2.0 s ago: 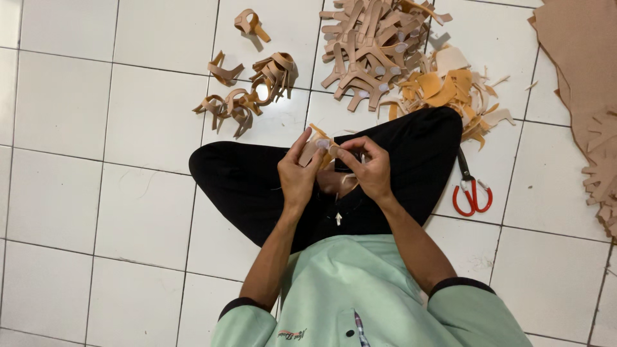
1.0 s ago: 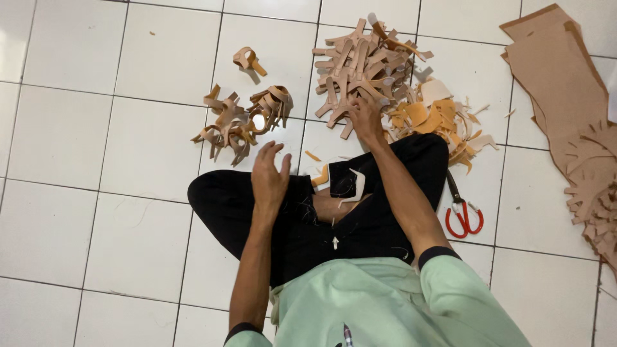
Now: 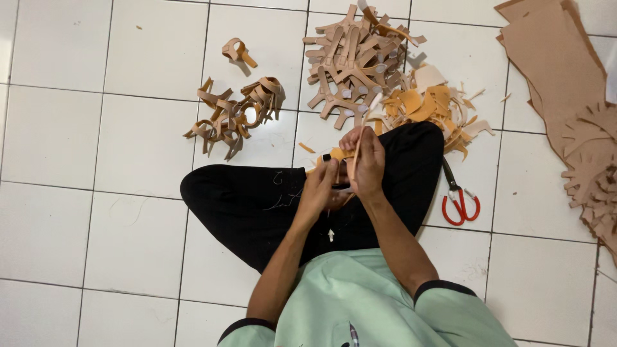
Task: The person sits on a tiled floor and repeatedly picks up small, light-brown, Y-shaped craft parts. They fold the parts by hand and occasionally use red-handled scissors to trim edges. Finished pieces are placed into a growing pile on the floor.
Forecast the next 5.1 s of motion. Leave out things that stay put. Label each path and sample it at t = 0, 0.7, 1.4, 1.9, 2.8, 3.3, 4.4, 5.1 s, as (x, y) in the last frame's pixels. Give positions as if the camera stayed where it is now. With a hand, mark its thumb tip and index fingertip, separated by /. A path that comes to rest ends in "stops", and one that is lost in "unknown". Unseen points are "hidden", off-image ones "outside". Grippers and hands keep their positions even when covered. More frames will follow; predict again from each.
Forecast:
red-handled scissors: (456, 194) (456, 194) (395, 222) (374, 220) (387, 202) (382, 205) stops
light-brown Y-shaped strap piece: (355, 149) (352, 138) (352, 152) (359, 160) (331, 144) (400, 156) (321, 159) (182, 107)
left hand: (333, 162)/(339, 166) (338, 148)/(337, 137) (336, 152)/(340, 147) (341, 162)/(342, 156) (321, 153)/(320, 147) (361, 199)/(367, 197) (318, 166)/(305, 142) (312, 160)/(310, 154)
right hand: (370, 131)/(355, 141) (457, 177)/(469, 169) (418, 226)/(378, 218) (393, 221)/(356, 223) (385, 210)/(401, 187) (470, 126)/(430, 147) (334, 168)/(339, 156) (334, 117)/(336, 115)

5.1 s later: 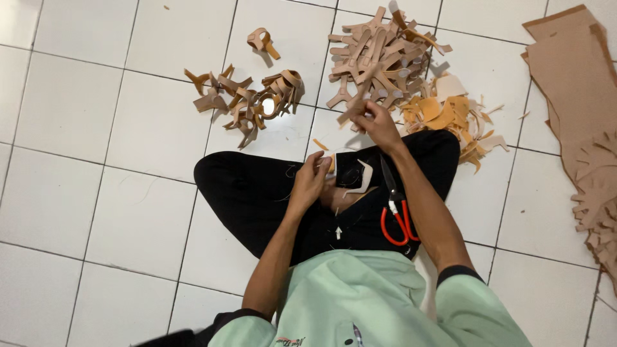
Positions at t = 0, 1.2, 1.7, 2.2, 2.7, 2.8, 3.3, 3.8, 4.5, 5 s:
light-brown Y-shaped strap piece: (361, 96) (338, 166) (339, 168) (239, 82) (233, 72) stops
light-brown Y-shaped strap piece: hidden hidden hidden (380, 86) (360, 141) (359, 168) (318, 180) (327, 157) (344, 151) (339, 164)
left hand: (328, 159)/(325, 152) (309, 156)/(323, 149) (334, 176)/(331, 153) (258, 116)/(219, 89) (332, 142)/(349, 147) (337, 142)/(350, 148) (302, 154)/(314, 153) (304, 153)/(316, 147) (331, 150)/(334, 129) (338, 168)/(343, 141)
right hand: (352, 117)/(355, 116) (363, 156)/(359, 140) (342, 170)/(344, 163) (375, 86)/(388, 66) (369, 137)/(362, 139) (369, 140)/(362, 152) (371, 168)/(351, 178) (344, 168)/(347, 149) (361, 160)/(352, 152) (351, 162)/(354, 155)

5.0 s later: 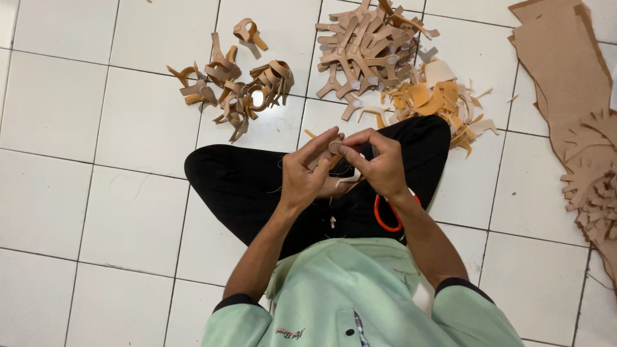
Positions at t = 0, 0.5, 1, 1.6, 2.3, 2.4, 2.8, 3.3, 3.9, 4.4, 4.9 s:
light-brown Y-shaped strap piece: (331, 152) (228, 69) (225, 74) hidden hidden hidden hidden hidden hidden hidden hidden
light-brown Y-shaped strap piece: hidden (367, 74) (349, 79) (360, 145) (326, 145) (318, 146) (323, 145) (194, 83) (206, 110) stops
light-brown Y-shaped strap piece: hidden hidden hidden (314, 113) (314, 113) (314, 113) (314, 113) (313, 118) (342, 136) (331, 141) (322, 145)
light-brown Y-shaped strap piece: hidden hidden (313, 89) (338, 115) stops
left hand: (329, 156)/(333, 129) (241, 84)/(206, 59) (319, 129)/(330, 128) (334, 166)/(342, 170) (310, 132)/(312, 121) (317, 143)/(303, 119) (328, 154)/(320, 127) (224, 96)/(182, 77) (325, 140)/(336, 146) (303, 137)/(310, 126) (328, 151)/(318, 129)
right hand: (342, 150)/(345, 143) (355, 83)/(368, 61) (348, 105)/(349, 102) (366, 101)/(353, 100) (342, 140)/(343, 131) (339, 144)/(341, 138) (335, 150)/(338, 143) (313, 122)/(322, 104) (354, 128)/(346, 133) (357, 130)/(351, 119) (335, 142)/(338, 136)

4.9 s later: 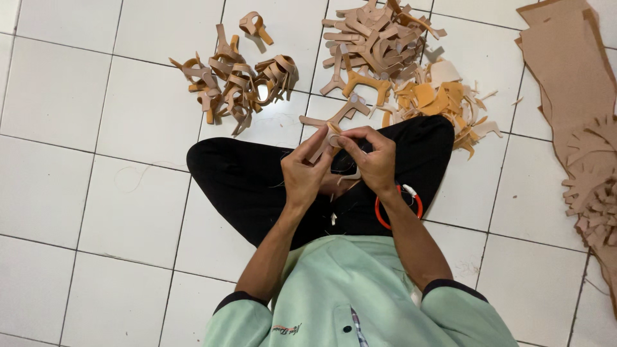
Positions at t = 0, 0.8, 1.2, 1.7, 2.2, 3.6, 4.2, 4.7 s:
light-brown Y-shaped strap piece: (329, 141) (188, 86) stops
light-brown Y-shaped strap piece: (341, 113) (336, 117) (368, 126) (336, 135) (332, 143) (197, 47) stops
light-brown Y-shaped strap piece: (366, 83) (366, 83) (366, 83) (366, 83) (366, 83) (385, 97) (402, 39) (402, 39)
light-brown Y-shaped strap piece: (336, 80) (336, 80) (336, 80) (336, 80) (336, 80) (336, 80) (334, 91) (363, 114)
left hand: (333, 148)/(323, 125) (285, 131)/(273, 117) (341, 135)/(352, 140) (327, 134)/(321, 121) (338, 148)/(332, 127) (337, 140)/(334, 133) (308, 149)/(310, 142) (347, 139)/(361, 148)
right hand: (340, 139)/(343, 133) (325, 118)/(324, 113) (387, 91)/(375, 110) (354, 129)/(353, 124) (344, 140)/(349, 135) (387, 101)/(388, 91) (336, 101)/(339, 79) (412, 111)/(363, 115)

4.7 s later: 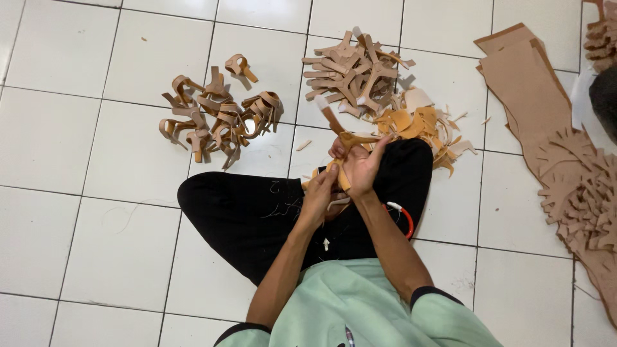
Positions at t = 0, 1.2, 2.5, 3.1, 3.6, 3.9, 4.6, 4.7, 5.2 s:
light-brown Y-shaped strap piece: (375, 75) (375, 75) (387, 78) (292, 143) (290, 142) (290, 145) (335, 151) (330, 155) (324, 165)
light-brown Y-shaped strap piece: (345, 145) (317, 175) hidden hidden hidden hidden hidden hidden hidden
light-brown Y-shaped strap piece: hidden hidden hidden (383, 58) (397, 35) (358, 70) stops
left hand: (332, 166)/(346, 174) (321, 177)/(314, 156) (281, 164)/(279, 157) (298, 147)/(301, 147) (295, 150)/(296, 151) (293, 150)/(295, 151) (307, 160)/(313, 158) (297, 158)/(309, 157) (316, 174)/(318, 170)
right hand: (390, 138)/(345, 144) (326, 174)/(326, 163) (372, 91)/(372, 86) (352, 90)/(363, 76) (414, 57)/(419, 43) (366, 103)/(373, 88) (354, 125)/(348, 119) (354, 131)/(345, 123) (348, 154)/(334, 153)

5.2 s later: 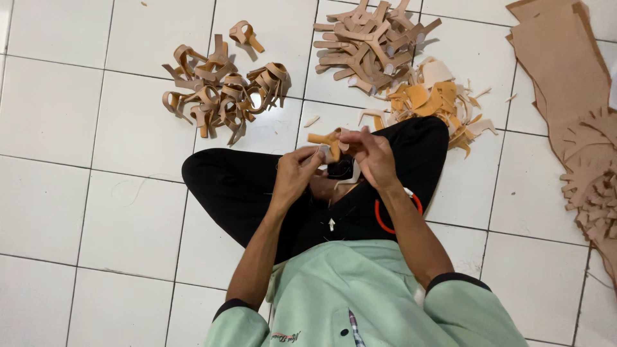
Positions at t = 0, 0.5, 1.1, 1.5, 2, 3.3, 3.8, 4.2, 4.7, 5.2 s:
light-brown Y-shaped strap piece: (331, 144) (328, 155) (211, 80) hidden hidden hidden hidden hidden hidden hidden
light-brown Y-shaped strap piece: (372, 39) (372, 39) (372, 39) (380, 34) (353, 116) (318, 162) (217, 97) hidden hidden hidden
light-brown Y-shaped strap piece: hidden hidden hidden hidden hidden hidden (372, 63) (381, 65) (326, 144) (322, 151)
left hand: (323, 153)/(326, 148) (327, 157)/(330, 149) (229, 97)/(215, 82) (283, 139)/(281, 130) (343, 147)/(313, 114) (319, 160)/(320, 153) (256, 122)/(246, 109) (321, 144)/(307, 126) (326, 174)/(329, 160) (316, 169)/(321, 161)
right hand: (358, 132)/(344, 131) (335, 151)/(333, 140) (360, 99)/(362, 92) (384, 47)/(391, 30) (355, 111)/(345, 112) (329, 151)/(329, 143) (356, 80)/(363, 66) (368, 78)/(370, 80) (334, 133)/(331, 121) (344, 140)/(327, 142)

